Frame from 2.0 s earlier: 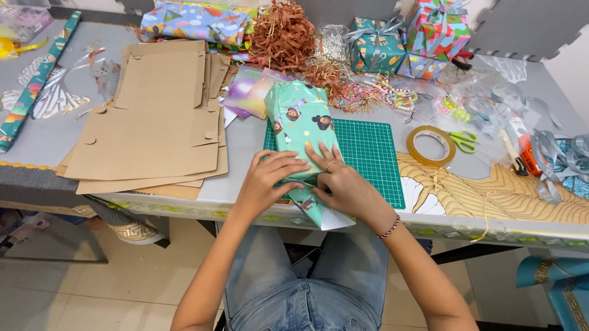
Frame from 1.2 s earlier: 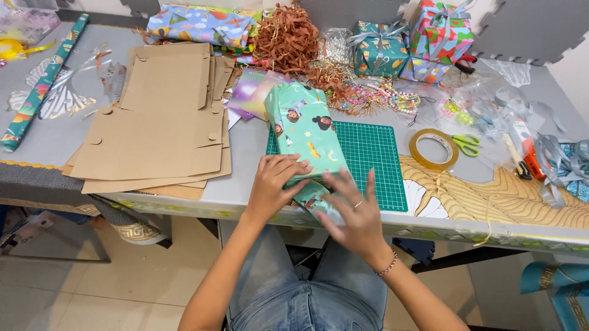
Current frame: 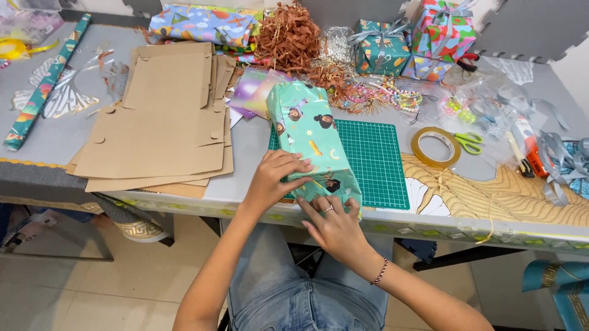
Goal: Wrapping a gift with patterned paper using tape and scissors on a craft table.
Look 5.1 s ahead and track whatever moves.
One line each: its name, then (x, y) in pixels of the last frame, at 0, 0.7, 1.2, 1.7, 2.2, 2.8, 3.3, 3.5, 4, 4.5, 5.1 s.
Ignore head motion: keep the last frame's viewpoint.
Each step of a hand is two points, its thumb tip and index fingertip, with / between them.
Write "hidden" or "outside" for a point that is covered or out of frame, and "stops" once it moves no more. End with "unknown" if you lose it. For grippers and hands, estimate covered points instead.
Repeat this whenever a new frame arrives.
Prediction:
box wrapped in mint green patterned paper: (311, 141) (308, 141) (306, 141) (304, 135) (302, 137) (305, 140) (305, 140) (304, 138) (300, 137) (312, 138) (327, 139)
left hand: (311, 176)/(308, 172) (310, 174)/(314, 175) (312, 177)/(309, 183) (310, 178)/(314, 183) (310, 179)/(313, 182) (310, 177)/(312, 183) (312, 177)/(314, 181) (310, 175)/(316, 180) (331, 188)/(322, 184) (326, 186)/(321, 190) (327, 193)/(319, 194)
right hand: (303, 221)/(302, 202) (344, 183)/(354, 190) (342, 175)/(350, 191) (345, 169)/(350, 184) (334, 187)/(343, 192) (344, 204)/(357, 209) (348, 188)/(360, 202) (337, 183)/(347, 196) (346, 189)/(336, 189) (347, 175)/(346, 174) (347, 179)/(349, 164)

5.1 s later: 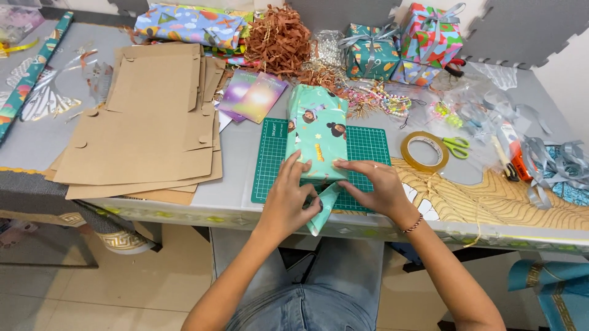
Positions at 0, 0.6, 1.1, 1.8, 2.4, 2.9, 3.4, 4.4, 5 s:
box wrapped in mint green patterned paper: (318, 143) (305, 143) (299, 139) (298, 136) (296, 138) (299, 138) (309, 149) (315, 143) (315, 145)
left hand: (318, 198)/(310, 198) (302, 194)/(293, 198) (301, 198)/(274, 200) (318, 186)/(313, 154) (303, 171)/(305, 166) (305, 171)/(313, 161) (338, 193)/(334, 155) (318, 227)/(312, 204) (306, 211)/(313, 206)
right hand: (338, 184)/(340, 169) (322, 179)/(326, 149) (306, 185)/(318, 151) (305, 188)/(322, 146) (306, 183)/(306, 154) (310, 185)/(312, 156) (323, 195)/(342, 158) (324, 189)/(325, 193) (337, 204)/(331, 193)

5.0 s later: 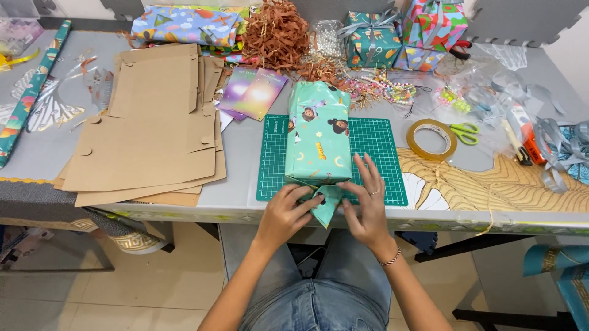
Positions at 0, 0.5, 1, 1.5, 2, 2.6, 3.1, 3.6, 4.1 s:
box wrapped in mint green patterned paper: (318, 138) (317, 147) (328, 134) (330, 143) (328, 146) (335, 151) (336, 152) (324, 146) (323, 146)
left hand: (313, 205)/(320, 199) (322, 196)/(323, 181) (327, 145)/(339, 149) (330, 159)/(338, 166) (313, 167)/(320, 166) (314, 173)/(313, 171) (317, 176)/(312, 176) (301, 198)/(294, 199) (319, 207)/(320, 205)
right hand: (344, 197)/(337, 186) (332, 187)/(332, 179) (350, 150)/(350, 146) (351, 158)/(350, 160) (350, 166)/(348, 168) (361, 169)/(351, 174) (356, 176)/(350, 179) (337, 199)/(331, 198) (324, 221)/(325, 203)

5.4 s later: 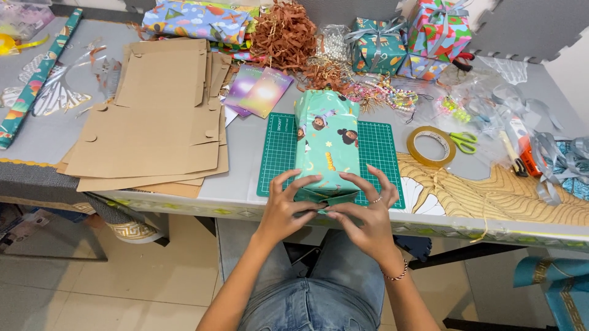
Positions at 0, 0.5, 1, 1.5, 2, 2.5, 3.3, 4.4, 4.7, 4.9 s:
left hand: (321, 210)/(320, 209) (329, 220)/(326, 201) (334, 209)/(330, 207) (320, 211)/(321, 202) (322, 212)/(318, 204) (317, 212)/(316, 201) (309, 206)/(295, 193) (320, 201)/(320, 188) (329, 204)/(323, 190) (334, 201)/(333, 189)
right hand: (327, 212)/(328, 212) (334, 213)/(334, 211) (333, 212)/(336, 214) (334, 211)/(335, 211) (337, 203)/(337, 202) (337, 200)/(337, 201) (340, 201)/(339, 202) (331, 201)/(335, 191) (332, 196)/(326, 197) (335, 200)/(328, 204)

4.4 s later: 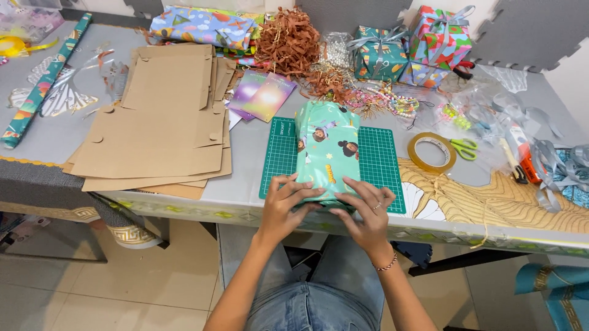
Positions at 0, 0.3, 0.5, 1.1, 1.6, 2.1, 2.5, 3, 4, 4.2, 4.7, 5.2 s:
left hand: (321, 204)/(322, 191) (330, 208)/(324, 193) (335, 204)/(334, 193) (339, 200)/(333, 196) (339, 205)/(337, 200) (339, 199)/(337, 198) (338, 197)/(335, 196) (340, 192)/(336, 192) (338, 193)/(306, 148) (336, 194)/(304, 149) (308, 164)/(297, 150) (325, 199)/(322, 171)
right hand: (332, 205)/(336, 194) (333, 200)/(328, 200) (337, 203)/(329, 207) (381, 191)/(353, 176) (348, 210)/(352, 200) (348, 207)/(350, 201) (340, 207)/(350, 201) (338, 204)/(350, 200) (340, 206)/(338, 195) (342, 207)/(340, 196) (337, 209)/(334, 192) (335, 208)/(333, 196)

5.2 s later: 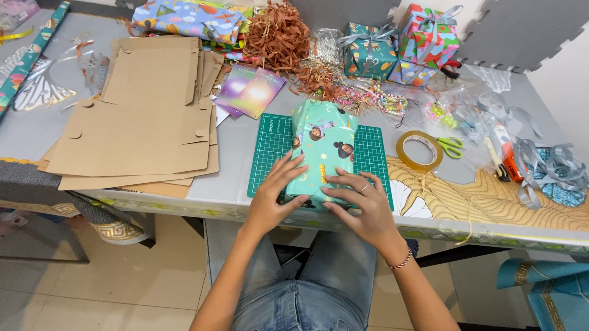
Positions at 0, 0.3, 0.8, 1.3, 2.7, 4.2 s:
roll of yellowish clear tape: (419, 151) (419, 151) (419, 151) (420, 152) (355, 244) (361, 222)
green-handled scissors: (446, 145) (446, 145) (446, 145) (447, 146) (461, 145) (442, 144)
left hand: (314, 197)/(312, 168) (313, 199)/(310, 177) (322, 201)/(325, 194) (317, 188)/(321, 182) (348, 250)/(354, 243) (370, 188)/(373, 187)
right hand: (324, 205)/(322, 193) (327, 206)/(324, 190) (396, 171)/(365, 166) (433, 150)/(438, 144) (366, 224)/(389, 235) (452, 151)/(454, 146)

